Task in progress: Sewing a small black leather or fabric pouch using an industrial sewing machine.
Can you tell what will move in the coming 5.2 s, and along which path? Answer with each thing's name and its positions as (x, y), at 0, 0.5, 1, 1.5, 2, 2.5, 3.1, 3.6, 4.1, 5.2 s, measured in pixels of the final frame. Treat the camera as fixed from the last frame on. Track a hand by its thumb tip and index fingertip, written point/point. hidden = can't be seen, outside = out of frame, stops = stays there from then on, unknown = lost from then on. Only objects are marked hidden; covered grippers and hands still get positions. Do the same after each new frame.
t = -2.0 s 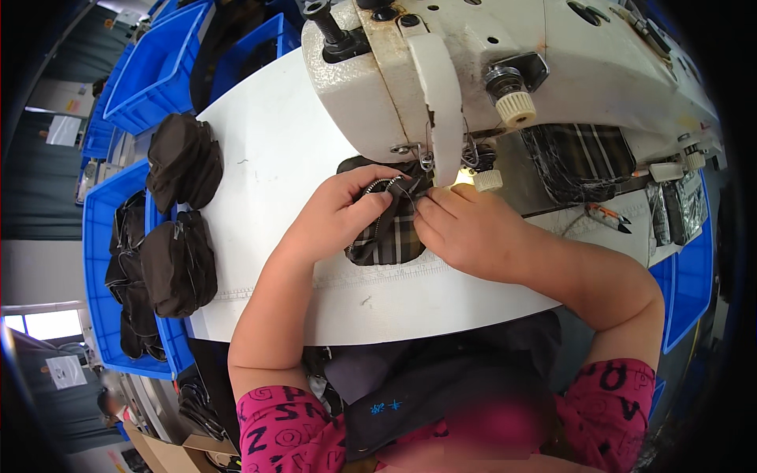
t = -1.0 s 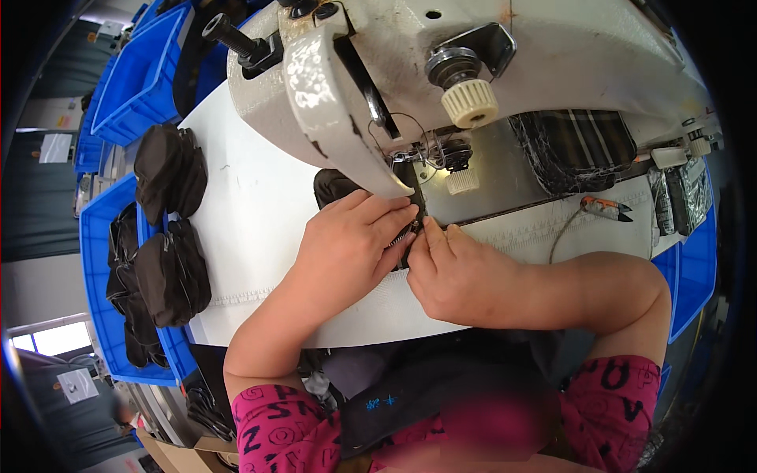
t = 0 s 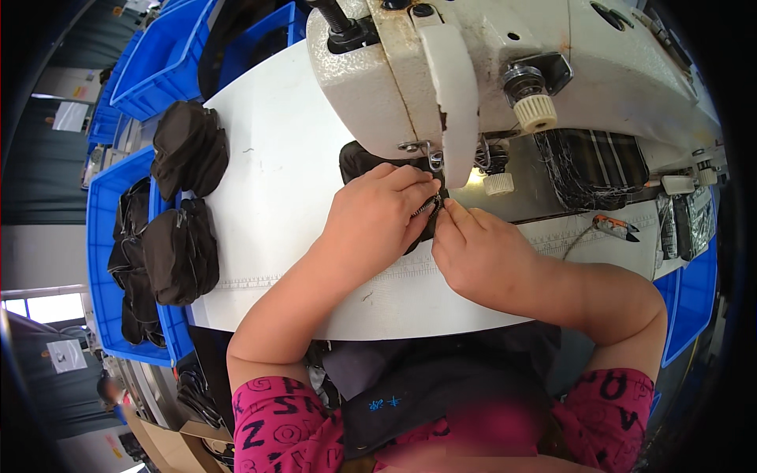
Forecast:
dark zippered pouch with plaid panel: (388, 193) (387, 186) (388, 182) (392, 183) (394, 184) (392, 185) (385, 188) (376, 175) (375, 169) (367, 167)
left hand: (424, 211)/(433, 186) (422, 194)/(426, 175) (397, 199)/(405, 192) (399, 199)/(422, 174) (407, 210)/(425, 184) (413, 198)/(424, 183) (413, 220)/(436, 197) (418, 200)/(431, 182) (411, 210)/(426, 190) (420, 207)/(429, 176)
right hand: (451, 251)/(450, 230) (454, 243)/(450, 225) (459, 229)/(458, 220) (459, 225)/(441, 204) (457, 236)/(454, 225) (455, 237)/(452, 224) (462, 244)/(456, 232) (459, 225)/(448, 205) (463, 227)/(438, 205) (462, 223)/(447, 203)

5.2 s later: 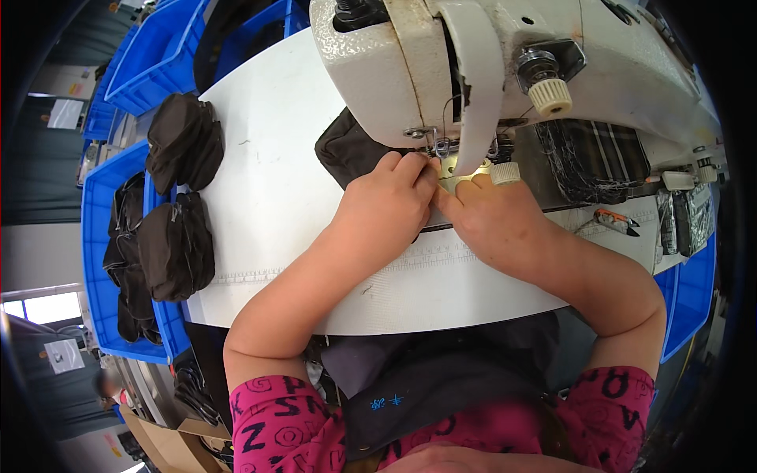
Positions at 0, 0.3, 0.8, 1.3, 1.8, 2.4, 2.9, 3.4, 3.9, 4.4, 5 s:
dark zippered pouch with plaid panel: (367, 157) (367, 153) (365, 146) (362, 153) (362, 157) (368, 170) (370, 171) (387, 180) (384, 183) (381, 180) (388, 183)
left hand: (420, 199)/(430, 167) (413, 201)/(429, 175) (414, 197)/(432, 174) (420, 195)/(434, 167) (411, 194)/(428, 170) (419, 196)/(435, 162) (394, 192)/(423, 166) (393, 209)/(398, 198) (393, 198)/(397, 189) (388, 200)/(400, 189) (411, 180)/(416, 170)
right hand: (463, 216)/(448, 195) (466, 214)/(447, 187) (460, 218)/(443, 194) (466, 213)/(443, 185) (462, 213)/(440, 183) (468, 201)/(449, 175) (438, 233)/(430, 221) (447, 229)/(446, 216) (441, 232)/(445, 222) (444, 232)/(441, 217) (438, 235)/(435, 219)

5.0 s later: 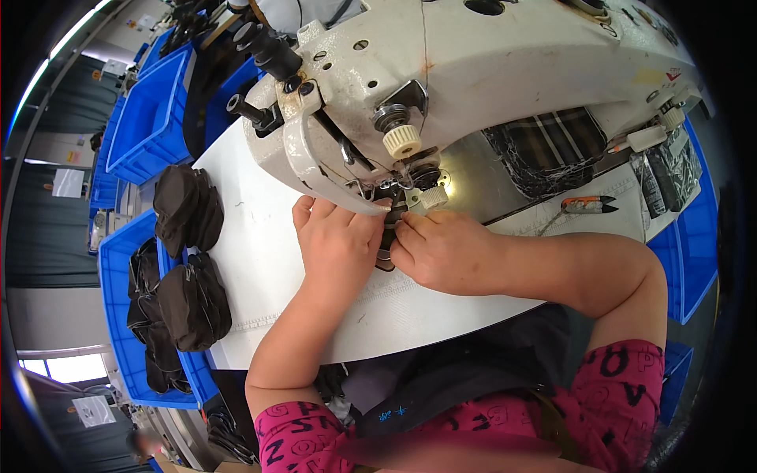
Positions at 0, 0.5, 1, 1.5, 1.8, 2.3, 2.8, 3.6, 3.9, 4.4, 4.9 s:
dark zippered pouch with plaid panel: (361, 222) (359, 231) (357, 231) (349, 219) (350, 218) (350, 222) (346, 216) (340, 214) (339, 208) (340, 202) (344, 209)
left hand: (380, 215)/(381, 206) (396, 241)/(401, 229) (401, 248)/(408, 226) (393, 234)/(398, 209) (395, 229)/(402, 212) (396, 233)/(402, 216) (396, 221)/(398, 203) (397, 226)/(399, 204) (380, 213)/(387, 196) (380, 207)/(386, 195) (387, 213)/(386, 198)
right hand: (416, 258)/(410, 246) (429, 275)/(412, 249) (439, 275)/(422, 249) (434, 260)/(415, 236) (434, 260)/(415, 235) (433, 263)/(415, 238) (438, 255)/(415, 230) (428, 246)/(414, 228) (432, 238)/(420, 225) (430, 238)/(418, 226) (428, 241)/(412, 223)

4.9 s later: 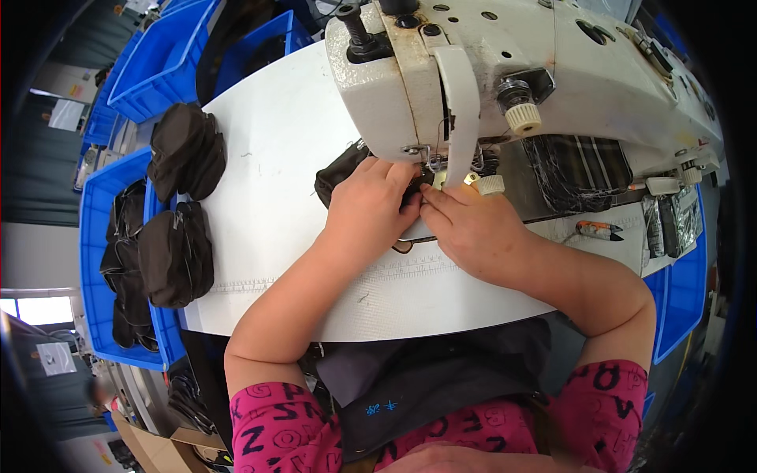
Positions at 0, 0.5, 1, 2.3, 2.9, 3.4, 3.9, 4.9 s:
dark zippered pouch with plaid panel: (367, 180) (367, 202) (370, 195) (367, 195) (366, 193) (367, 197) (371, 200) (389, 210)
left hand: (410, 193)/(412, 178) (403, 191)/(406, 184) (409, 193)/(407, 177) (409, 189)/(409, 182) (404, 198)/(413, 186) (415, 204)/(425, 189) (415, 207)/(422, 189) (414, 192)/(417, 181)
right hand: (445, 231)/(435, 209) (443, 236)/(438, 222) (443, 233)/(431, 211) (436, 240)/(428, 216) (439, 241)/(427, 216) (444, 243)/(435, 222) (448, 232)/(438, 217) (462, 219)/(452, 204)

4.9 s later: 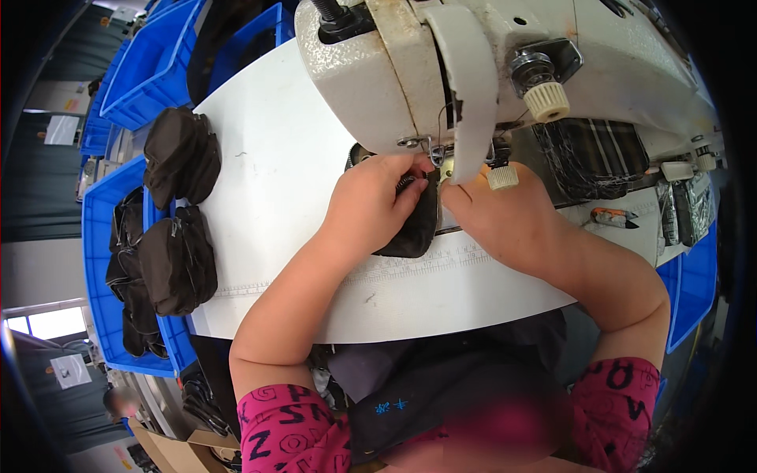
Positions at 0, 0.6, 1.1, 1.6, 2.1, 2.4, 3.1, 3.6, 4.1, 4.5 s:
dark zippered pouch with plaid panel: (393, 203) (397, 201) (399, 206) (395, 191) (393, 177) (390, 170) (331, 239) (289, 378) hidden hidden
plaid fabric panel: hidden hidden hidden hidden hidden hidden (590, 136) (575, 129) (471, 250) (436, 244)
left hand: (418, 183)/(421, 171) (422, 182)/(417, 171) (426, 208)/(435, 191) (418, 192)/(428, 168) (414, 176)/(421, 156) (412, 175)/(420, 156) (338, 231)/(351, 223) (266, 367)/(267, 360) (171, 283)/(156, 279) (134, 265)/(134, 264)
right hand: (470, 209)/(459, 194) (457, 242)/(461, 241) (460, 239)/(460, 232) (461, 219)/(458, 210) (459, 205)/(451, 193) (461, 203)/(450, 186) (542, 179)/(530, 156) (581, 119)/(584, 114) (481, 271)/(476, 261) (422, 276)/(405, 245)

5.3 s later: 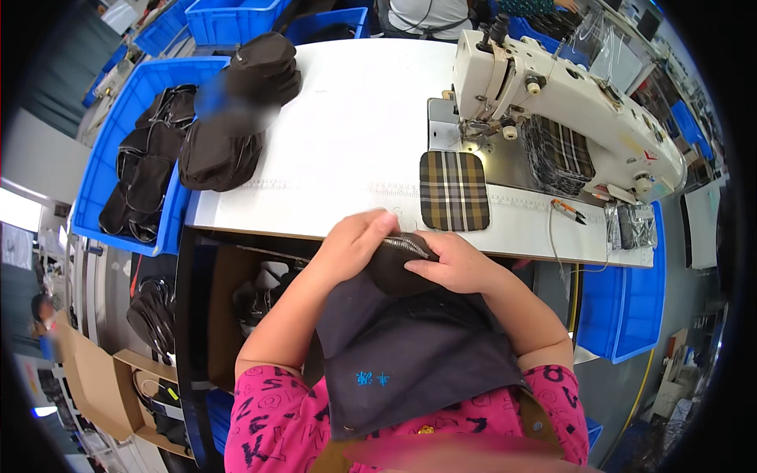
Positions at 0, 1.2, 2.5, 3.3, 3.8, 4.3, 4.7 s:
plaid fabric panel: (454, 190) (454, 190) (447, 187) (465, 166) (459, 169) stops
dark zippered pouch shell: (400, 263) (435, 275) (417, 206) (425, 191) (423, 197) (426, 198) (430, 200)
left hand: (389, 221)/(389, 216) (441, 249)/(436, 257) (448, 161)/(435, 177) (448, 151)/(442, 159) (443, 171)/(445, 170) (447, 167)/(446, 166) (445, 175)/(442, 170)
right hand: (409, 268)/(398, 247) (451, 257)/(450, 262) (448, 219)/(443, 186) (466, 224)/(469, 220) (466, 217)/(473, 216) (462, 213)/(462, 205) (463, 210)/(461, 201)

